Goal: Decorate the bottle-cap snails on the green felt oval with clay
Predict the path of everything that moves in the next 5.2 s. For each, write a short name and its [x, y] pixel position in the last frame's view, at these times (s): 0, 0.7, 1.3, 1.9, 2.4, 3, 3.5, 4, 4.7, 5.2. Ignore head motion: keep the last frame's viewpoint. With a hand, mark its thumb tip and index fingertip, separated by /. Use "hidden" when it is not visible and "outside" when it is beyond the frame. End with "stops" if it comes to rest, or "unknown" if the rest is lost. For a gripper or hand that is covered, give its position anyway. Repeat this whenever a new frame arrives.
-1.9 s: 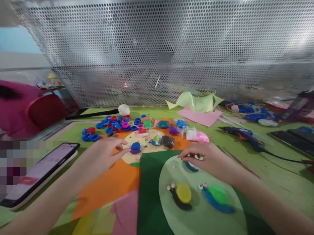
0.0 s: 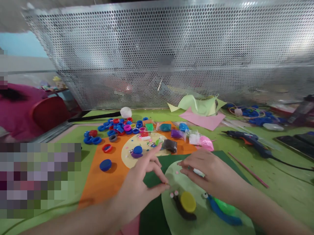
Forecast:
tiny yellow clay strip: hidden hidden [173, 200] [177, 204] [177, 204] hidden hidden [176, 198] [176, 185] [181, 178]
left hand: [169, 182]/[162, 142] [179, 201]/[173, 164] [177, 204]/[173, 170] [176, 199]/[175, 169] [175, 198]/[173, 169] [176, 197]/[166, 166] [178, 198]/[168, 168] [175, 190]/[168, 166] [170, 178]/[167, 161] [163, 178]/[164, 161]
right hand: [183, 169]/[182, 171] [178, 203]/[172, 182] [172, 218]/[168, 197] [174, 209]/[172, 201] [176, 204]/[171, 201] [178, 200]/[170, 196] [178, 202]/[171, 199] [181, 199]/[174, 199] [181, 189]/[177, 180] [184, 182]/[177, 177]

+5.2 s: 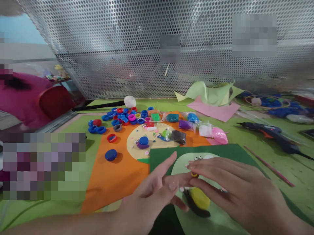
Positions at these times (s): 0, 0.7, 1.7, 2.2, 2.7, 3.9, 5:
tiny yellow clay strip: [195, 174] hidden [187, 183] [190, 190] [190, 190] [189, 187] [189, 188]
left hand: [175, 175]/[173, 153] [191, 188]/[174, 158] [183, 177]/[167, 142] [183, 184]/[178, 143] [185, 184]/[184, 152] [187, 184]/[177, 148] [183, 186]/[182, 158]
right hand: [200, 179]/[191, 173] [197, 187]/[186, 186] [190, 197]/[201, 198] [192, 196]/[195, 200] [195, 191]/[195, 198] [195, 187]/[196, 196] [193, 189]/[196, 197]

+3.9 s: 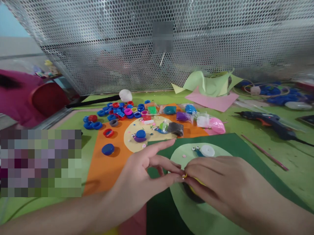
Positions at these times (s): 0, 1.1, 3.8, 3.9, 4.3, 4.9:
tiny yellow clay strip: [184, 176] [184, 177] [185, 186] stops
left hand: [182, 173]/[173, 139] [179, 175]/[178, 148] [172, 199]/[195, 184] unknown
right hand: [191, 175]/[192, 184] [188, 178]/[192, 185] [205, 168]/[185, 165] [206, 173]/[180, 164] [208, 176]/[180, 161] [208, 175]/[181, 157]

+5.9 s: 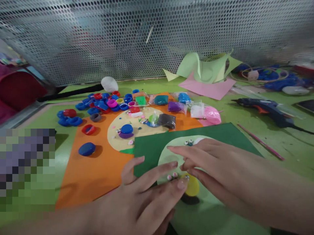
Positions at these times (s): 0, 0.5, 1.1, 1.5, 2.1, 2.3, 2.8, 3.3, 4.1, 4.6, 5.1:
blue bottle cap with yellow clay: [87, 149] [87, 149] [87, 149] [87, 147] [88, 143] [106, 155] [110, 182] [114, 158] [75, 159] [59, 149] [59, 149]
left hand: [167, 195]/[180, 187] [164, 196]/[176, 184] [155, 183]/[169, 174] [105, 126]/[107, 121] [93, 148]/[95, 145] [111, 140]/[126, 146] [134, 154]/[130, 181] [134, 140]/[131, 154] [96, 160]/[88, 152] [81, 129]/[79, 129] [84, 130]/[93, 115]
right hand: [203, 174]/[173, 153] [200, 169]/[172, 153] [197, 154]/[175, 142] [184, 184]/[159, 181] [182, 176]/[162, 170] [182, 173]/[163, 167] [182, 167]/[165, 163] [199, 135]/[184, 132] [198, 125]/[186, 124] [194, 130]/[188, 136] [192, 132]/[182, 136]

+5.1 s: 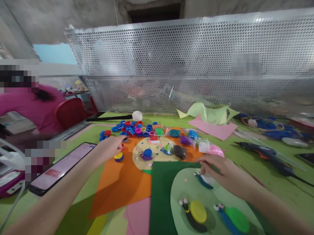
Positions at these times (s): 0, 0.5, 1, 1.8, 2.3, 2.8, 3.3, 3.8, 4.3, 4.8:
red bottle cap: [121, 148] [120, 148] [120, 146] [184, 194] [184, 195] [184, 193] [185, 194] [187, 190] [185, 196] [184, 193]
left hand: [121, 147]/[127, 137] [120, 150]/[127, 136] [122, 145]/[127, 131] [173, 197]/[184, 184] [175, 198]/[185, 181] [177, 198]/[181, 172] [175, 194]/[179, 168] [177, 197]/[186, 178] [178, 197]/[185, 171] [180, 198]/[177, 162]
right hand: [201, 162]/[194, 165] [201, 162]/[193, 165] [202, 162]/[195, 166] [185, 210]/[175, 188] [184, 207]/[176, 189] [185, 199]/[177, 185] [185, 202]/[178, 187] [187, 195]/[179, 184] [183, 205]/[177, 192] [185, 203]/[175, 184]

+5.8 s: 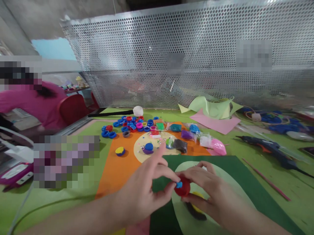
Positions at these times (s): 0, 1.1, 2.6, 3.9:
red bottle cap: [183, 187] [183, 182] [185, 177] hidden
left hand: [173, 182]/[173, 148] [172, 176]/[168, 146] outside/[175, 156] [151, 149]/[154, 140]
right hand: [182, 197]/[176, 181] [184, 192]/[175, 177] [184, 183]/[180, 176] [161, 171]/[157, 161]

